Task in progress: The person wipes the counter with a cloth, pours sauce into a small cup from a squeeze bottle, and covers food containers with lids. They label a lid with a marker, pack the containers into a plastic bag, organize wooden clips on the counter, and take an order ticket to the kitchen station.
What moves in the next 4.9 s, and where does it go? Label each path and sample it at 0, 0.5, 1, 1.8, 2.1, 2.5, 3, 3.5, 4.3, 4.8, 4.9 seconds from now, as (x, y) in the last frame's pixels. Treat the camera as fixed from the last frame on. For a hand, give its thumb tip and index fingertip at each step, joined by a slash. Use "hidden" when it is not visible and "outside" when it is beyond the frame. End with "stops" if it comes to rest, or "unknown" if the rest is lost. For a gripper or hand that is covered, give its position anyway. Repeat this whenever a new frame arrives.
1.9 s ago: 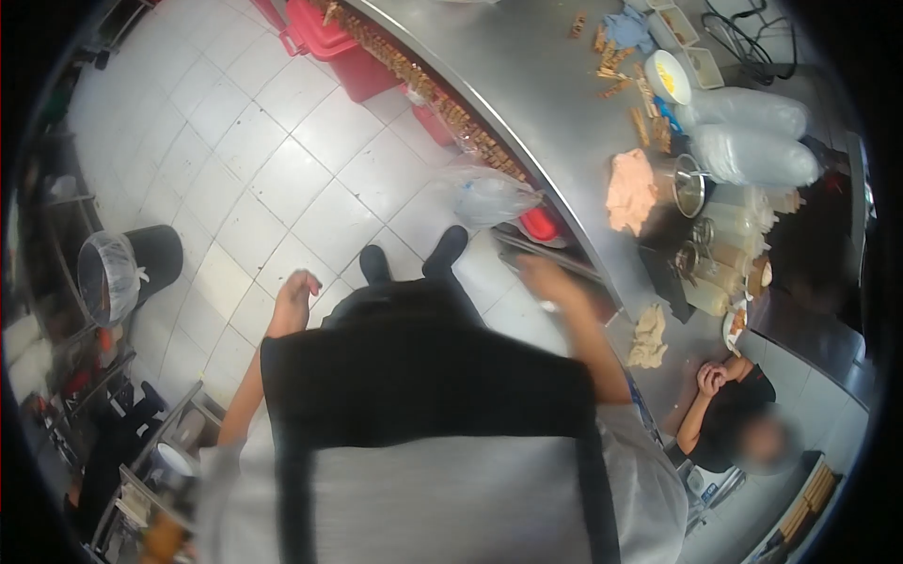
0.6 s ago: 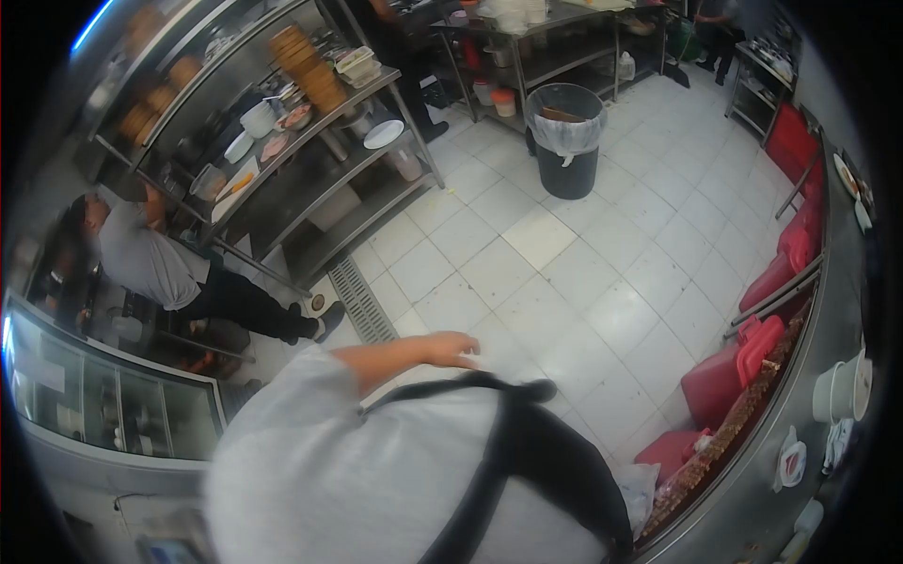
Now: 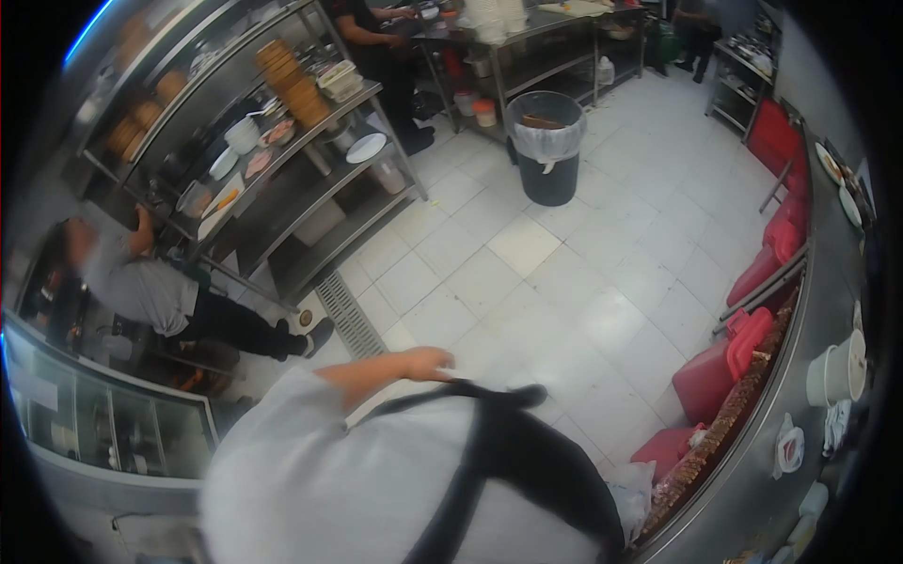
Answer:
red plastic bag: hidden hidden (614, 472) (620, 292) (567, 335) (484, 298) (525, 322) (507, 344) (517, 302) (614, 387) (595, 390)
left hand: (450, 381)/(450, 368) (450, 378)/(450, 362) (502, 352)/(499, 346) (572, 330)/(623, 352) (495, 345)/(574, 357) (445, 285)/(488, 205) (476, 340)/(497, 295) (515, 339)/(519, 335) (567, 344)/(571, 306) (561, 365)/(571, 342) (549, 319)/(557, 295)
right hand: (617, 513)/(618, 511) (598, 530)/(602, 529) (607, 446)/(616, 444) (580, 410)/(618, 359) (590, 387)/(614, 341) (568, 311)/(579, 276) (498, 336)/(509, 306) (530, 343)/(543, 301) (581, 337)/(604, 296) (668, 417)/(707, 368) (645, 457)/(674, 395)

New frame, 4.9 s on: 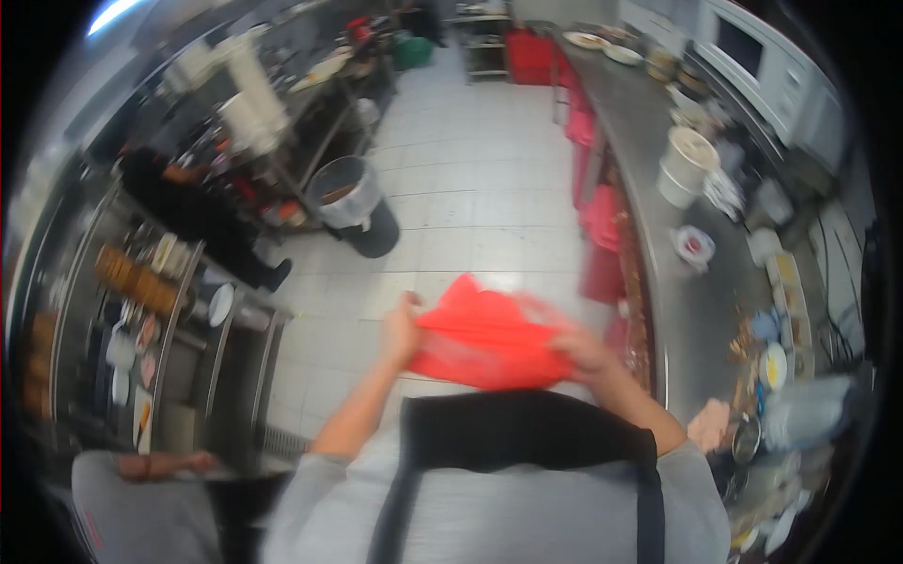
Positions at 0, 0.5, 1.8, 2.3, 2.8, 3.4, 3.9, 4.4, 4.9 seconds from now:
red plastic bag: (488, 340) (515, 280) (628, 105) (650, 164) (646, 173) (657, 170) stops
stack of two lidded white food containers: (687, 165) (687, 165) (690, 158) (667, 100) (672, 137) stops
left hand: (426, 325)/(418, 306) (463, 267)/(459, 250) (601, 104)/(603, 87) (631, 140)/(636, 119) (630, 151)/(636, 125) (647, 160)/(657, 156) (692, 204)/(710, 194) (694, 245)/(703, 228) (723, 226)/(730, 206)
right hand: (544, 342)/(527, 295) (571, 267)/(560, 245) (693, 182)/(687, 180) (674, 114)/(667, 117) (670, 157)/(675, 155) (695, 231)/(699, 225) (703, 246)/(698, 241) (725, 215)/(725, 204) (679, 246)/(687, 239)

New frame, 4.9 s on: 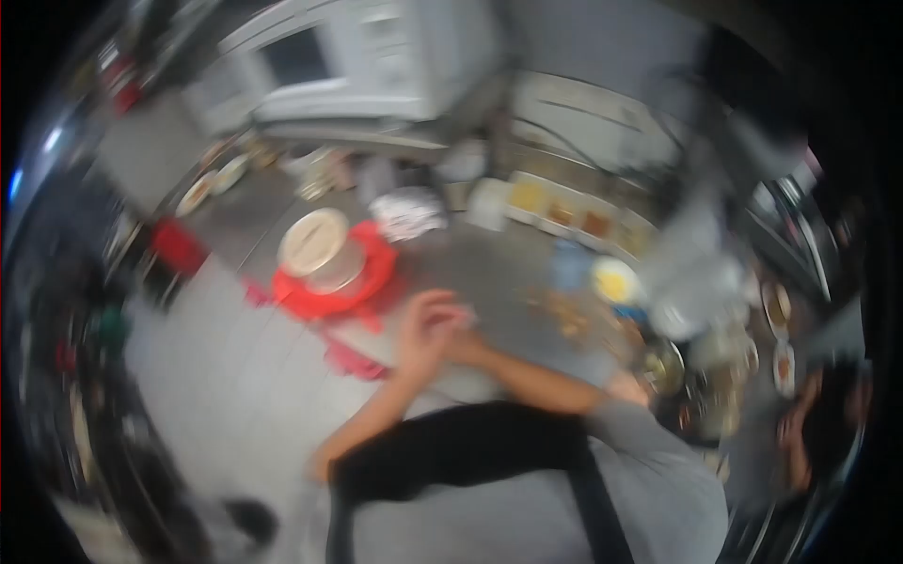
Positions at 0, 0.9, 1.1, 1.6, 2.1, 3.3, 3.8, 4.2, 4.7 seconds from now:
small clear bag with sauce cup: (457, 319) (463, 339) (492, 350) (501, 352) (509, 353) (547, 381) (495, 354) (493, 320) (486, 343)
left hand: (454, 330)/(437, 296) (487, 368)/(479, 352) (497, 370)/(490, 359) (504, 363)/(503, 359) (511, 383)/(511, 374) (551, 374)/(555, 365) (494, 347)/(499, 341) (486, 330)/(491, 320) (495, 353)/(494, 347)
right hand: (430, 345)/(428, 325) (473, 347)/(473, 339) (505, 329)/(514, 326) (455, 403)/(463, 393) (513, 373)/(522, 368) (533, 354)/(517, 355) (515, 359)/(512, 348) (496, 353)/(496, 338) (498, 349)/(506, 321)

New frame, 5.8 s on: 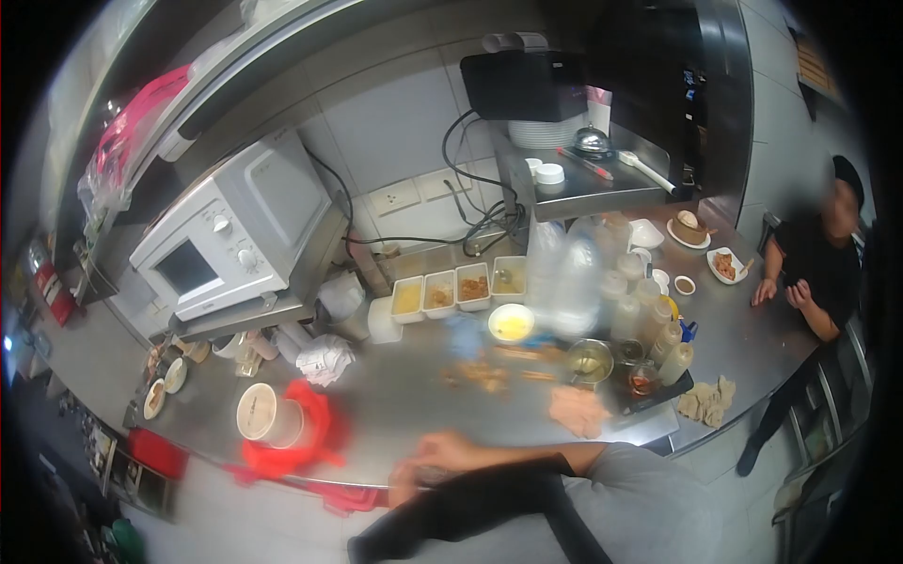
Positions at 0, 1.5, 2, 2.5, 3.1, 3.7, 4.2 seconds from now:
small clear bag with sauce cup: hidden hidden (443, 454) (446, 455) (447, 456) (435, 455) (417, 430)
left hand: (424, 469)/(419, 461) (427, 463)/(425, 457) (435, 456)/(433, 448) (430, 448)/(427, 442) (434, 459)/(430, 453) (448, 458)/(442, 451) (404, 412)/(404, 405)
right hand: (419, 462)/(423, 455) (426, 460)/(431, 457) (425, 449)/(432, 448) (418, 442)/(425, 441) (426, 463)/(440, 470) (436, 454)/(443, 465) (650, 238)/(650, 235)

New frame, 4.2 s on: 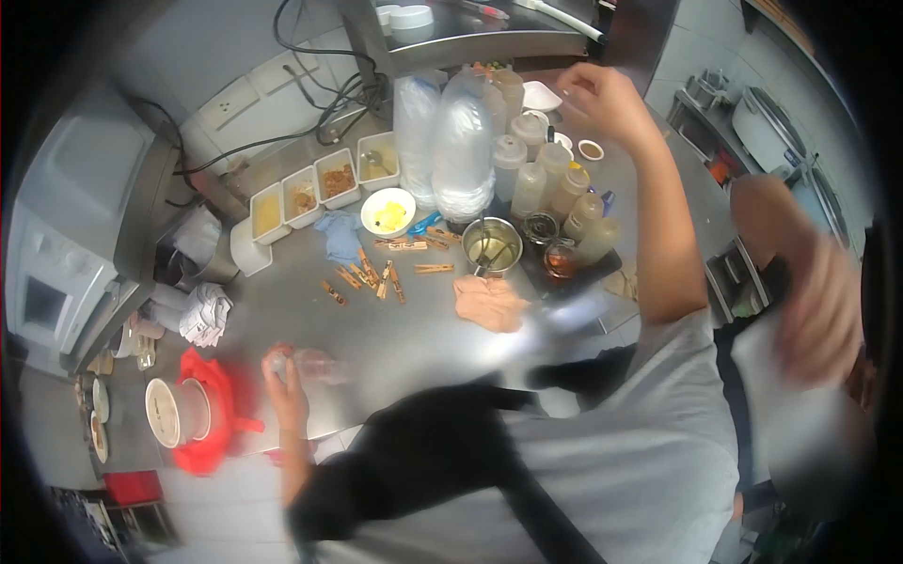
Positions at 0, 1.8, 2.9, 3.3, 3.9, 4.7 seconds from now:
small clear bag with sauce cup: (316, 368) (309, 360) (309, 360) (312, 362) (318, 366) (337, 355)
red-handled scissors: (483, 10) hidden (321, 335) (382, 313) (327, 360) (349, 312)
scrap of clear plastic: hidden hidden hidden hidden (269, 356) (215, 430)
left hand: (290, 362)/(287, 352) (321, 470)/(304, 463) (319, 360)/(321, 332) (297, 379)/(281, 357) (279, 363)/(274, 356) (203, 434)/(200, 425)
right hand: (564, 95)/(563, 91) (551, 95)/(553, 82) (354, 387)/(339, 366) (379, 334)/(360, 306) (337, 370)/(313, 349) (374, 329)/(353, 305)

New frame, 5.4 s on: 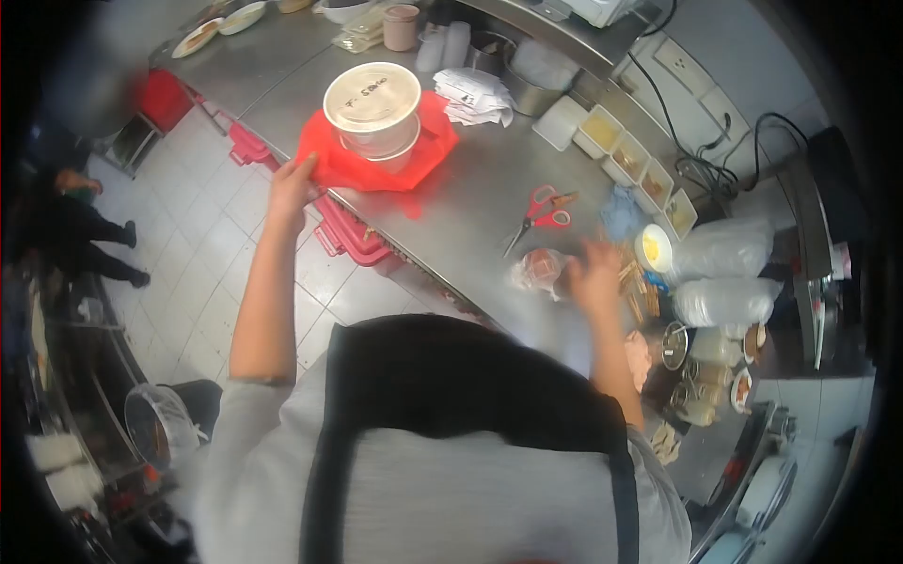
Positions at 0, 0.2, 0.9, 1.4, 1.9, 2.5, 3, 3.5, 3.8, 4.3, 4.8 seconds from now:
red plastic bag: (375, 158) (355, 154) (311, 156) (303, 157) (330, 123) (316, 107) (332, 122) (314, 142) (311, 136) (306, 133) (340, 124)
small clear bag with sauce cup: (540, 271) (520, 275) hidden hidden hidden hidden hidden hidden hidden hidden hidden
white paper order ticket: hidden hidden hidden hidden hidden hidden outside (404, 117) (406, 94) (413, 77) (416, 113)
scrap of clear plastic: hidden hidden hidden (259, 136) (264, 80) hidden hidden hidden hidden hidden hidden
left hand: (319, 155)/(321, 158) (286, 165)/(295, 166) (260, 163)/(272, 163) (264, 88)/(276, 91) (274, 33)/(284, 35) (199, 90)/(208, 79) (308, 130)/(291, 101) (266, 131)/(271, 124) (264, 131)/(270, 122) (257, 131)/(263, 122) (290, 153)/(283, 143)
right hand: (568, 267)/(581, 241) (525, 279)/(525, 255) (288, 187)/(282, 184) (376, 101)/(372, 93) (463, 43)/(466, 43) unknown

